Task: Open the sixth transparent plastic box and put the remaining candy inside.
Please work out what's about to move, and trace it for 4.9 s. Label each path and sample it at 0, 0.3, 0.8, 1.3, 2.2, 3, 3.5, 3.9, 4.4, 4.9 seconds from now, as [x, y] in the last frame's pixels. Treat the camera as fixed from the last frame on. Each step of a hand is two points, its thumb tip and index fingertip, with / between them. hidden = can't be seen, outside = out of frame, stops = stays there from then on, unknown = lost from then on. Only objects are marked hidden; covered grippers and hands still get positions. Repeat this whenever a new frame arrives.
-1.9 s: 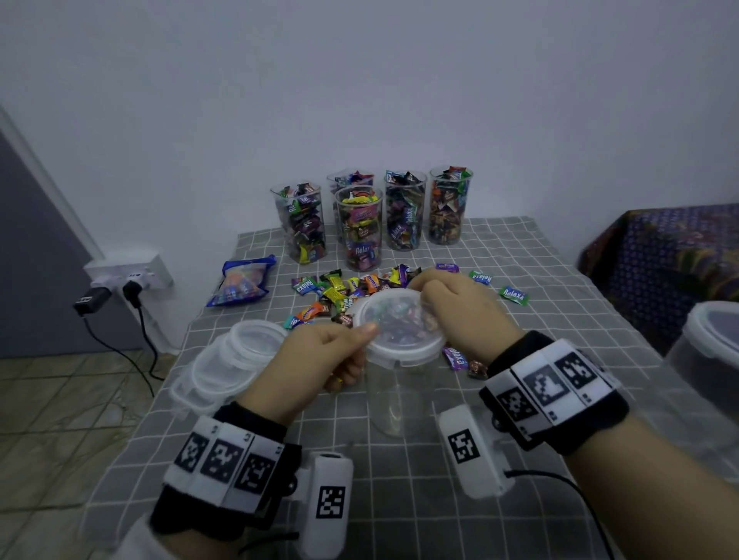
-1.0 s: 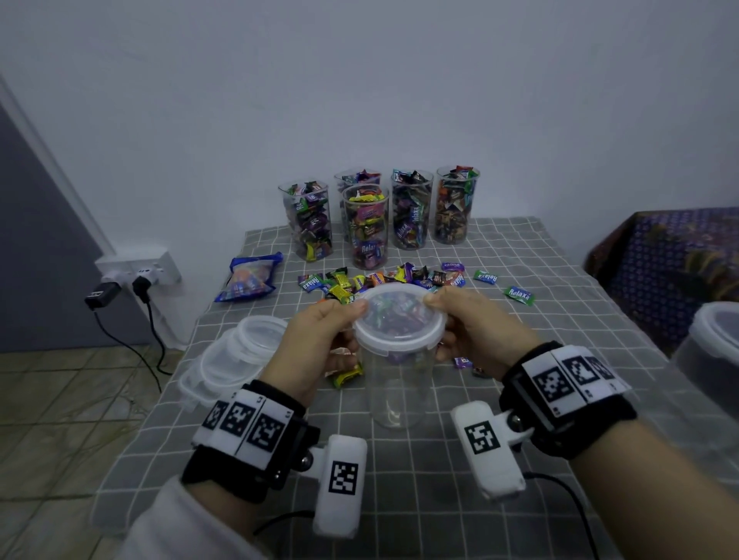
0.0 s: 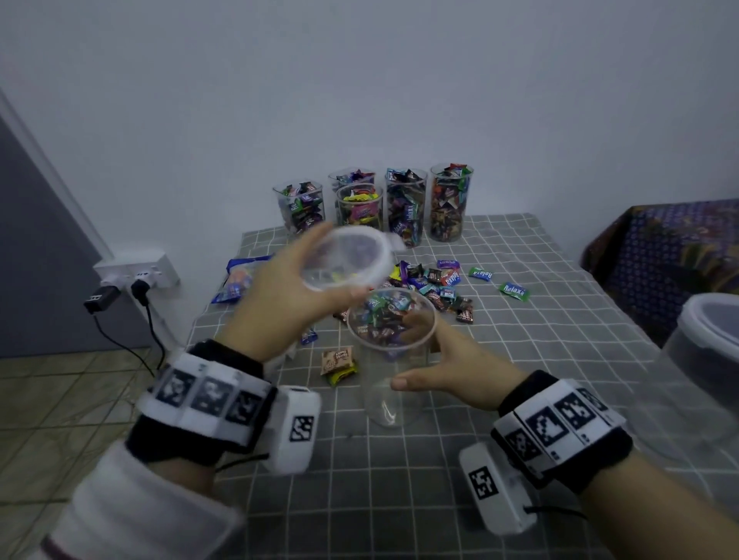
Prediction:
round translucent lid: [348, 259] [261, 318] [254, 337] [251, 340] hidden hidden hidden hidden hidden hidden
pile of wrapped candies: [404, 294] [404, 294] [404, 294] [404, 294] [396, 284] [390, 274] [395, 276] [382, 281] stops
handful of wrapped candies: hidden hidden hidden hidden hidden hidden [430, 281] [420, 245] [382, 303] [396, 401]
handful of wrapped candies: hidden hidden hidden hidden hidden hidden [368, 278] [367, 254] [359, 266] [362, 258]
left hand: [372, 298]/[335, 219] [294, 333]/[260, 284] [283, 350]/[247, 315] [281, 325]/[235, 311] [349, 276]/[322, 285] [376, 297]/[371, 285] [370, 277]/[368, 276] [364, 253]/[365, 250] [359, 263]/[359, 255] [354, 249]/[361, 242]
right hand: [386, 382]/[393, 313] [387, 384]/[392, 313] [389, 384]/[398, 314] [398, 402]/[395, 322] [454, 277]/[479, 269] [406, 300]/[401, 275] [429, 283]/[424, 282] [430, 248]/[418, 248] [385, 302]/[365, 301] [386, 335]/[383, 259]

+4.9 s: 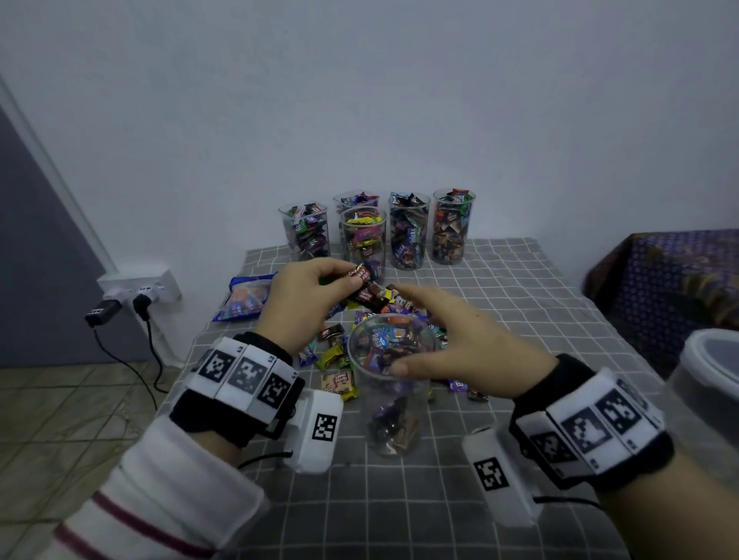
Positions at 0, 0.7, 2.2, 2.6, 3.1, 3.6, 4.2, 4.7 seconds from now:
handful of wrapped candies: [365, 286] [397, 340] [395, 411] stops
handful of wrapped candies: hidden hidden hidden hidden [445, 347] [449, 352] [460, 320] [407, 313]
handful of wrapped candies: hidden hidden hidden hidden hidden [349, 305] [346, 280] [352, 286]
left hand: [357, 275]/[364, 269] [410, 332]/[423, 314] [377, 323]/[348, 325] [369, 348]/[368, 339] [363, 340]/[357, 346] [359, 307]/[350, 320] [355, 270]/[358, 275] [361, 279]/[365, 283]
right hand: [387, 365]/[386, 286] [392, 390]/[394, 318] [421, 376]/[437, 324] [427, 373]/[427, 346] [439, 352]/[435, 349] [438, 369]/[436, 351] [450, 322]/[452, 319] [394, 321]/[389, 305]

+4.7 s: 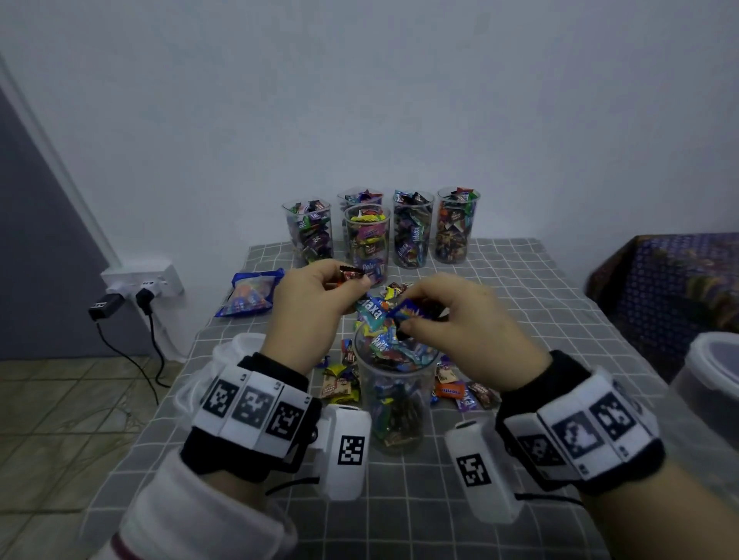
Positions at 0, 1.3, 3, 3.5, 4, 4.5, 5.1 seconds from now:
handful of wrapped candies: [410, 312] [396, 415] [396, 415] [396, 415] [396, 415] hidden hidden
handful of wrapped candies: [356, 283] [390, 319] [392, 392] stops
handful of wrapped candies: hidden hidden hidden hidden [440, 333] [458, 306] [408, 311]
handful of wrapped candies: hidden hidden hidden hidden [354, 329] [355, 299] [350, 289]
left hand: [365, 277]/[369, 280] [413, 322]/[425, 309] [378, 365]/[374, 367] [366, 350]/[366, 356] [361, 333]/[362, 341] [351, 288]/[362, 289] [345, 282]/[364, 282]
right hand: [398, 319]/[393, 303] [388, 381]/[391, 303] [410, 382]/[401, 348] [419, 356]/[413, 347] [431, 344]/[427, 343] [459, 298]/[459, 298] [408, 299]/[401, 299]

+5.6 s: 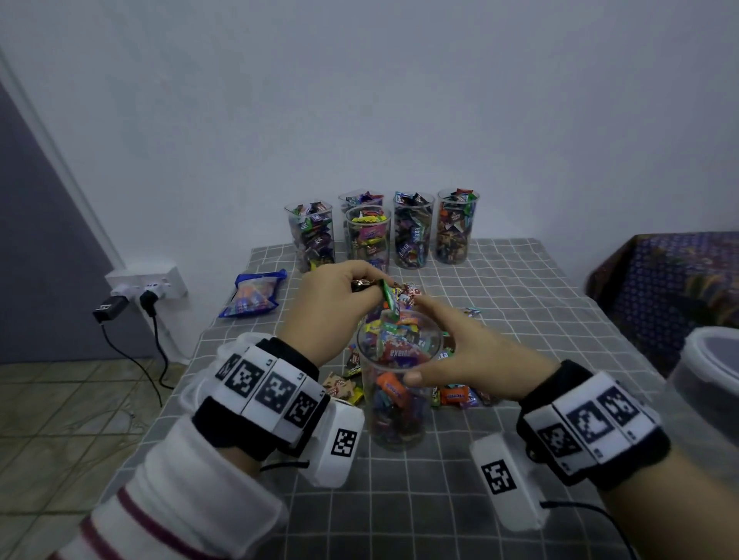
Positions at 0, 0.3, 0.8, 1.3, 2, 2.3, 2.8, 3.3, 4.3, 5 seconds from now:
handful of wrapped candies: [379, 293] [395, 317] [399, 351] [399, 351] [399, 351] [399, 351] [399, 351] [399, 351] hidden hidden
handful of wrapped candies: hidden hidden hidden hidden hidden [442, 379] [441, 378] [448, 368] [414, 303] [397, 383]
handful of wrapped candies: hidden hidden hidden hidden [347, 388] [354, 389] [358, 384] [353, 374] [344, 327] [364, 281]
left hand: [379, 287]/[396, 286] [419, 325]/[428, 316] [417, 314]/[418, 268] [325, 386]/[328, 372] [347, 389]/[350, 351] [357, 408]/[361, 389] [357, 382]/[353, 383] [348, 375]/[356, 378] [338, 328]/[350, 330] [348, 284]/[364, 282]
right hand: [392, 383]/[402, 293] [396, 384]/[395, 312] [399, 379]/[403, 312] [407, 394]/[407, 310] [440, 393]/[449, 350] [426, 400]/[428, 357] [442, 386]/[427, 371] [454, 369]/[437, 366] [409, 294]/[393, 288] [391, 363]/[401, 295]

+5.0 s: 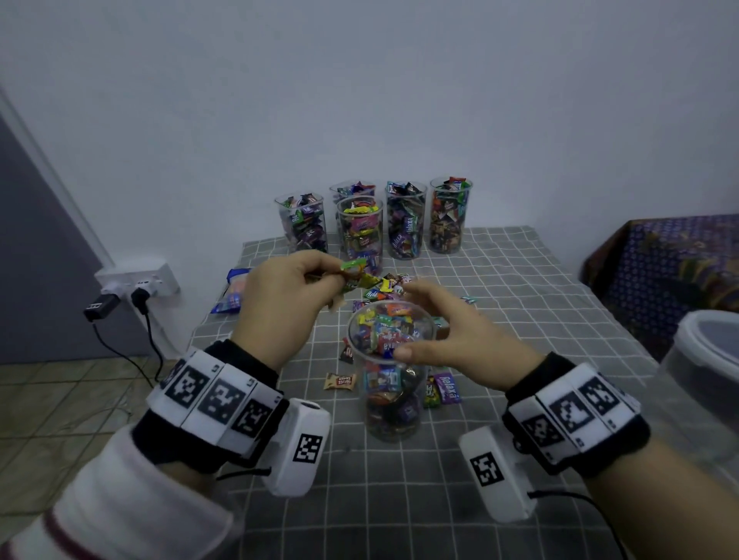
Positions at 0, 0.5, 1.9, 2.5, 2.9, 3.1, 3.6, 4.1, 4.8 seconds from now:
pile of wrapped candies: [388, 306] [388, 306] [391, 297] stops
handful of wrapped candies: [353, 272] [377, 304] [391, 361] [391, 361] [391, 361] [391, 361] [391, 361] hidden hidden
handful of wrapped candies: hidden hidden hidden hidden [416, 307] [418, 305] [417, 293] [404, 261] [393, 354]
handful of wrapped candies: hidden hidden hidden hidden [365, 309] [361, 306] [366, 295] [357, 267] [365, 286]
left hand: [339, 276]/[354, 274] [397, 304]/[410, 290] [387, 335]/[377, 297] [379, 331]/[377, 330] [367, 324]/[366, 325] [368, 314]/[363, 323] [359, 297]/[357, 308] [345, 261]/[351, 270] [358, 274]/[364, 279]
right hand: [383, 355]/[393, 286] [392, 360]/[391, 298] [401, 339]/[414, 293] [396, 333]/[394, 321] [405, 317]/[409, 318] [409, 310]/[414, 314] [419, 295]/[422, 301] [408, 266]/[407, 276] [390, 351]/[403, 270]

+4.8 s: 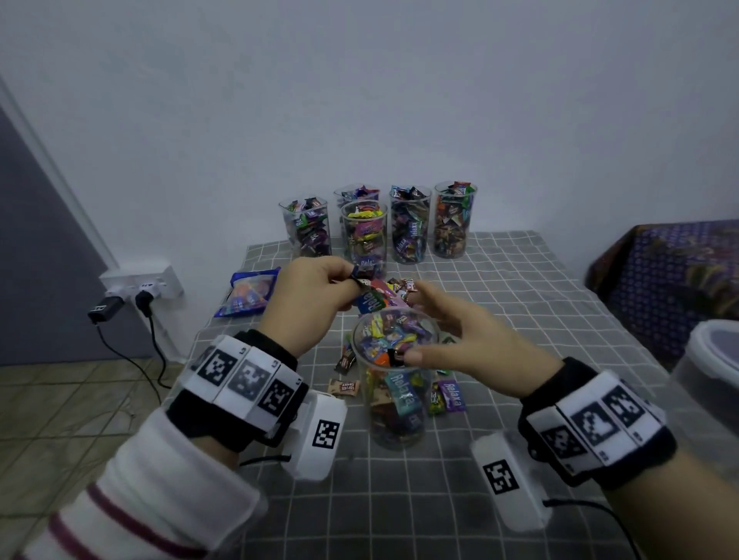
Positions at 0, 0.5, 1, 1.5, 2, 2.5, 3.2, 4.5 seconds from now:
handful of wrapped candies: [369, 292] [386, 315] [394, 346] hidden hidden hidden hidden hidden
handful of wrapped candies: hidden hidden hidden hidden hidden [416, 342] [418, 342] [436, 280]
handful of wrapped candies: hidden hidden hidden hidden hidden [371, 342] [369, 338] [351, 279]
left hand: [363, 280]/[368, 285] [388, 301]/[401, 296] [363, 315]/[365, 287] [361, 386]/[365, 341] unknown
right hand: [395, 359]/[408, 276] [399, 389]/[401, 311] [427, 386]/[425, 314] [428, 395]/[418, 324] unknown

